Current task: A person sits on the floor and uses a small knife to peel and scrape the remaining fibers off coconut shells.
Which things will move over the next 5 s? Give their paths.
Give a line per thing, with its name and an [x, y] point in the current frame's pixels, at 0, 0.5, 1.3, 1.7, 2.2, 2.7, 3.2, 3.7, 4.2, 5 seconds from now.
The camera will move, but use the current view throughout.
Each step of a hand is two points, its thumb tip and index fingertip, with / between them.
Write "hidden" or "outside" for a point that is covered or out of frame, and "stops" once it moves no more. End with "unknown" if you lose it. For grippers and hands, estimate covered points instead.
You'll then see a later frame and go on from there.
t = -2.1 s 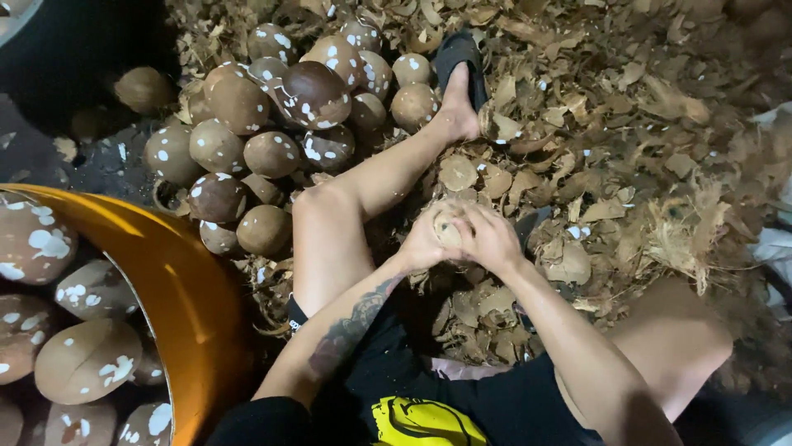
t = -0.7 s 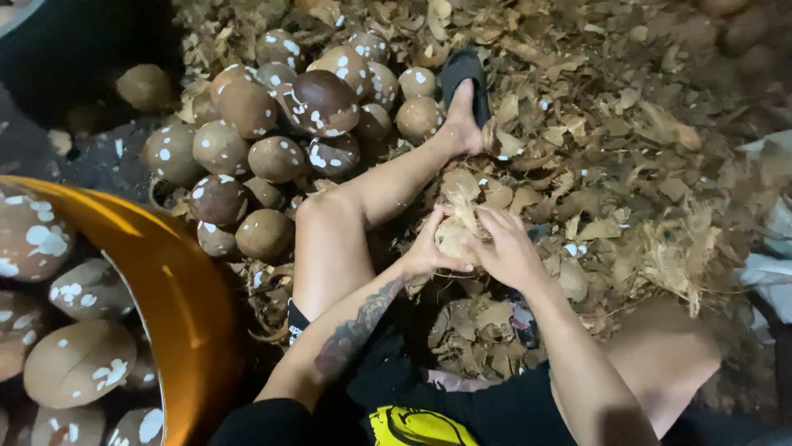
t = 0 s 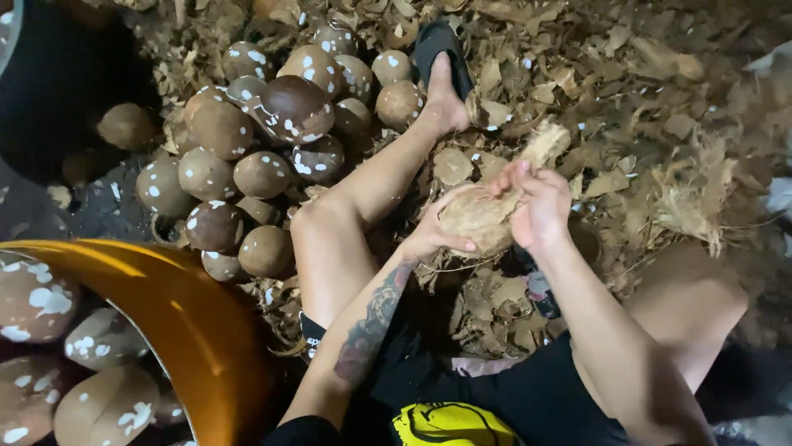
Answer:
fibrous tan coconut: [476, 223] [470, 240] [466, 237] [468, 235] [479, 242] [483, 237] [484, 229] [489, 232] [467, 246] [454, 224]
long strip of coconut husk: [535, 155] [525, 179] [557, 162] [563, 138] [587, 150] [652, 122] [663, 103] [673, 106] [700, 146] [736, 197]
left hand: [476, 255]/[478, 185] [470, 240]/[480, 202] [457, 225]/[479, 202] [454, 231]/[475, 194] [467, 246]/[487, 203] [463, 244]/[487, 200] [463, 237]/[485, 193] [469, 244]/[490, 195] [447, 249]/[474, 208] [429, 217]/[448, 212]
right hand: [518, 164]/[514, 172] [492, 187]/[475, 209] [496, 177]/[482, 210] [490, 192]/[497, 186] [536, 171]/[522, 205] [599, 145]/[583, 165] [632, 134]/[606, 149] [644, 138]/[616, 153] outside [661, 226]/[716, 201]

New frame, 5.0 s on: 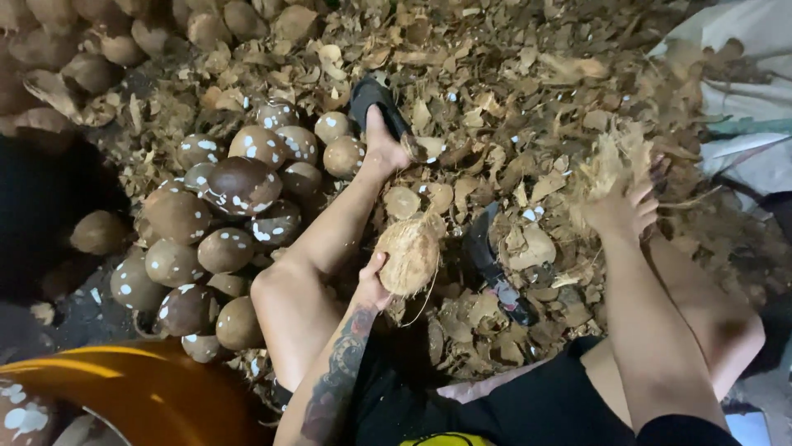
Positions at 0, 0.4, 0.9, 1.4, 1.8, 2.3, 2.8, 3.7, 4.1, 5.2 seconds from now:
fibrous tan coconut: [407, 256] [404, 253] [418, 262] [417, 261] [401, 252] [415, 270] [421, 272] [419, 273] [420, 271] [421, 261]
long strip of coconut husk: [615, 167] [601, 179] stops
left hand: [380, 257]/[400, 246] [380, 238]/[407, 240] [411, 251]/[409, 233] [402, 249]/[410, 232] [365, 241]/[402, 236] [386, 256]/[415, 248] [388, 265]/[416, 254] [403, 272]/[413, 235] [409, 277]/[417, 234] [438, 292]/[420, 231]
right hand: [588, 206]/[626, 170] [429, 278]/[412, 226] [451, 234]/[451, 235] [440, 242]/[428, 236] [428, 265]/[412, 247] [501, 186]/[508, 189] [601, 191]/[623, 171] [452, 254]/[443, 242] [453, 233]/[458, 234] [433, 244]/[437, 230]

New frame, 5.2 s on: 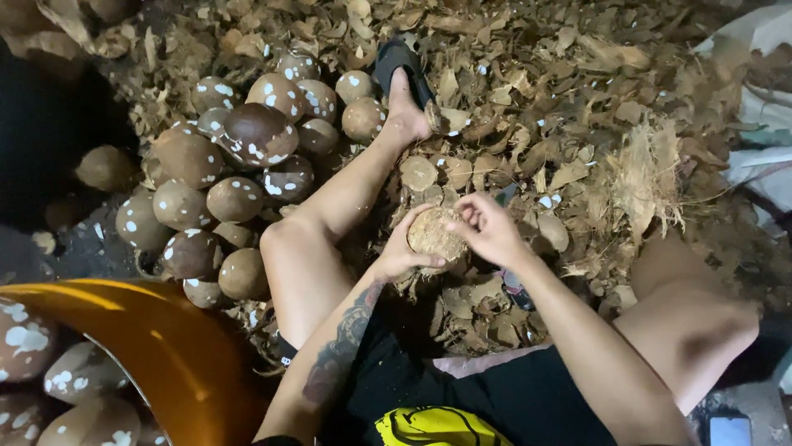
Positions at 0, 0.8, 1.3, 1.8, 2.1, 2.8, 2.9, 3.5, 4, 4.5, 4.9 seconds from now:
fibrous tan coconut: [437, 237] [437, 234] [434, 233] [427, 239] [427, 226] [420, 226] [416, 223] [415, 222] [414, 220] [422, 229] [421, 226]
left hand: [450, 271]/[440, 206] [417, 213]/[426, 214] [425, 216]/[428, 203] [427, 222]/[420, 211] [405, 212]/[414, 206] [384, 211]/[413, 208] [381, 209]/[412, 206] [377, 207]/[404, 200] [377, 209]/[402, 202] [392, 217]/[412, 212] [393, 214]/[411, 209]
right hand: [451, 221]/[457, 207] [465, 199]/[450, 199] [460, 206]/[460, 206] [438, 228]/[442, 230] [493, 213]/[494, 200] [489, 192]/[485, 198] [509, 190]/[509, 195] [444, 218]/[447, 229] [450, 215]/[447, 224] [455, 207]/[456, 221] [470, 211]/[472, 211]

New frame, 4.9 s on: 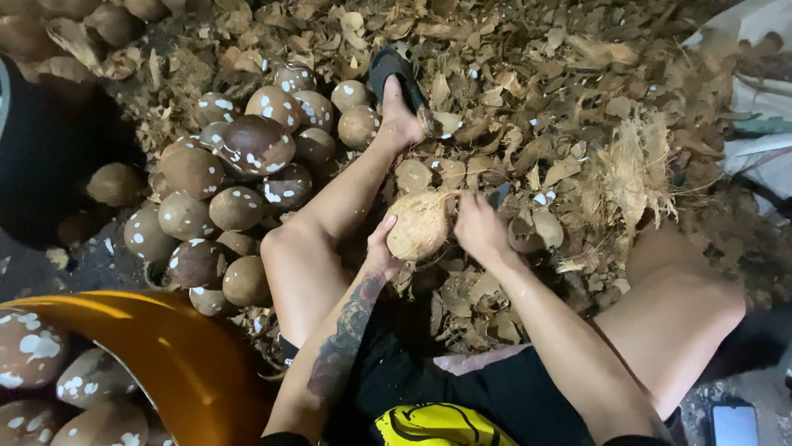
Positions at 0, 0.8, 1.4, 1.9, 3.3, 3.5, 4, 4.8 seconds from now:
fibrous tan coconut: [417, 225] [409, 219] [396, 211] [418, 227] [408, 224] stops
curved dark knife: [499, 204] [499, 204] [498, 249] [516, 243] [494, 257] [465, 274] [464, 288] [465, 283]
left hand: [389, 215]/[407, 210] [379, 211]/[400, 202] [357, 205]/[384, 197] [397, 215]/[404, 201] [385, 217]/[398, 206] [386, 226]/[396, 209] [382, 222]/[400, 212] [376, 213]/[402, 207]
right hand: [464, 208]/[466, 208] [484, 188]/[476, 197] [494, 275]/[512, 236] [490, 244]/[510, 232] [470, 305]/[470, 300] [467, 310]/[466, 305] [469, 316]/[468, 317] [475, 326]/[471, 321]

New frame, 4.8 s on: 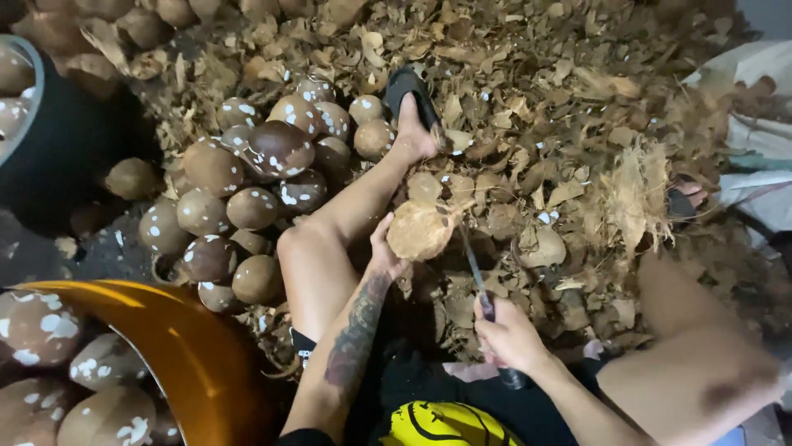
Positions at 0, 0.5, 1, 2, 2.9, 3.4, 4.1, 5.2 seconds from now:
right hand: [482, 330]/[479, 325] [479, 331]/[477, 324] [478, 332]/[480, 333] [490, 317]/[493, 319] [482, 329]/[482, 338] [470, 326]/[475, 331] [474, 325]/[473, 331] [467, 319]/[469, 324]

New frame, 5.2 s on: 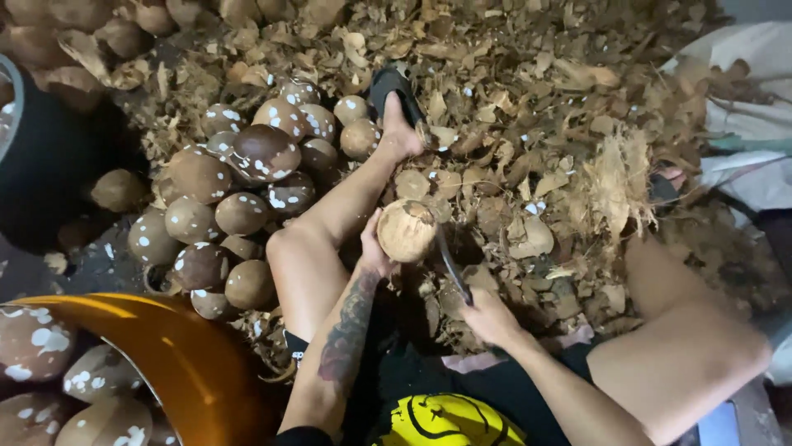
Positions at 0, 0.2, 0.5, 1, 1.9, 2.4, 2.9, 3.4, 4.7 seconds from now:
curved dark knife: [458, 280] [464, 274] [516, 288] [529, 266] [473, 271] [462, 284] [456, 276] [527, 297] [457, 288]
left hand: [373, 206]/[400, 204] [370, 207]/[400, 206] [373, 210]/[399, 205] [379, 206]/[402, 207] [378, 210]/[405, 210] [378, 212]/[408, 212] [380, 210]/[412, 209] [383, 218]/[413, 219] [380, 214]/[401, 213]
right hand: [461, 310]/[463, 315] [464, 314]/[469, 324] [470, 310]/[471, 314] [464, 306]/[474, 290] [471, 301]/[472, 308] [463, 316]/[470, 327] [459, 301]/[464, 302] [471, 315]/[475, 312] [453, 316]/[455, 326]

